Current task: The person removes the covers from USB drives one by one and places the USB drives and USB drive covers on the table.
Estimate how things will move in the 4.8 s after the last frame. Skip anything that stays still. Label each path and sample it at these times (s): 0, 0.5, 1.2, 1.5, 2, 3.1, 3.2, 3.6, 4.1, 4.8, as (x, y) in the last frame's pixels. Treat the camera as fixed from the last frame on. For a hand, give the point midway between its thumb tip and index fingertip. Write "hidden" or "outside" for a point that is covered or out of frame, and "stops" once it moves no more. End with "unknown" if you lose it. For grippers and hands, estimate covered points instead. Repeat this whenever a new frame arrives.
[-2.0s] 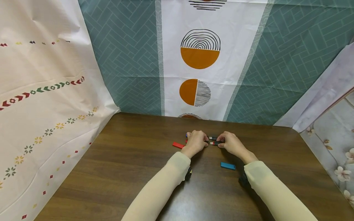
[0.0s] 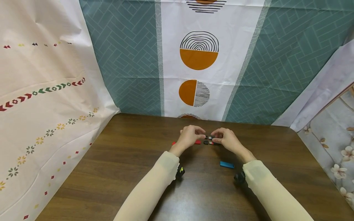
left hand: (204, 135) (197, 135) (188, 135) (183, 135) (179, 136) (172, 138) (172, 139) (171, 140) (172, 140) (177, 139)
right hand: (211, 138) (206, 140) (196, 140) (192, 141) (186, 143) (178, 146) (178, 147) (177, 147) (177, 146) (183, 144)

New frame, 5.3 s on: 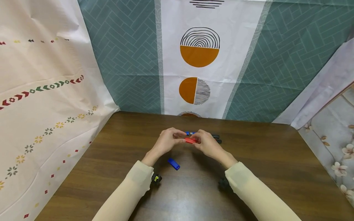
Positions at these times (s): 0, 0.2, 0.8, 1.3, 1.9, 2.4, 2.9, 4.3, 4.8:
red USB drive: (192, 141) (194, 142) (201, 145) (208, 146) stops
red USB cap: (187, 139) (189, 140) (196, 143) (201, 145) stops
left hand: (184, 138) (187, 139) (197, 143) (202, 146) stops
right hand: (189, 144) (193, 144) (200, 147) (206, 148) (207, 149) stops

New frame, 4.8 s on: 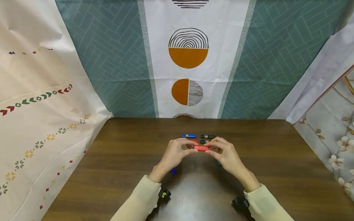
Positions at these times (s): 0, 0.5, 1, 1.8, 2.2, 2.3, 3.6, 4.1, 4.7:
red USB drive: (204, 149) (205, 148) (207, 144) (204, 142) (202, 142) (202, 143) (192, 149) (192, 149) (189, 149)
red USB cap: (196, 148) (196, 148) (190, 142) (189, 141) (185, 143) (184, 143) (183, 147) (183, 147) hidden
left hand: (197, 149) (197, 149) (190, 144) (190, 142) (185, 144) (185, 144) (182, 149) (183, 149) (183, 146)
right hand: (204, 150) (204, 150) (208, 147) (205, 144) (203, 144) (203, 144) (193, 149) (193, 150) (197, 144)

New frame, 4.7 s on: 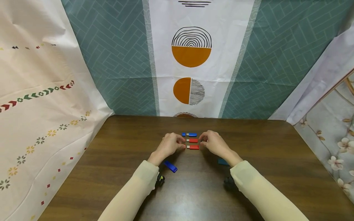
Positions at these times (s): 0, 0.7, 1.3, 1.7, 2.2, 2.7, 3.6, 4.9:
left hand: (184, 145) (191, 144) (198, 148) (202, 151) (208, 153) (212, 157) (218, 160) (214, 154)
right hand: (198, 143) (208, 144) (219, 151) (223, 155) (225, 159) (226, 163) (225, 164) (223, 160)

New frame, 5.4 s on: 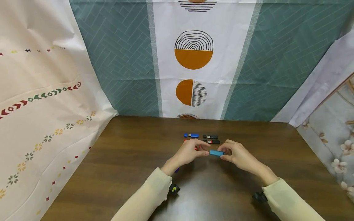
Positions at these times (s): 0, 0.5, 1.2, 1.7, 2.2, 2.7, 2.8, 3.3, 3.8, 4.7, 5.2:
teal USB drive: (218, 153) (210, 150) (208, 146) (207, 142) (205, 141) (205, 141) (205, 141) (204, 142) (204, 142) (211, 141) (211, 140)
teal USB cap: (212, 152) (203, 150) (202, 145) (200, 142) (198, 140) (198, 141) (198, 141) (197, 141) (197, 142) (192, 138) (195, 139)
left hand: (208, 150) (204, 149) (203, 146) (202, 144) (200, 142) (199, 142) (199, 142) (198, 142) (198, 142) (193, 140) (196, 140)
right hand: (218, 156) (209, 153) (207, 148) (206, 144) (204, 142) (203, 143) (203, 143) (203, 143) (203, 143) (210, 142) (211, 141)

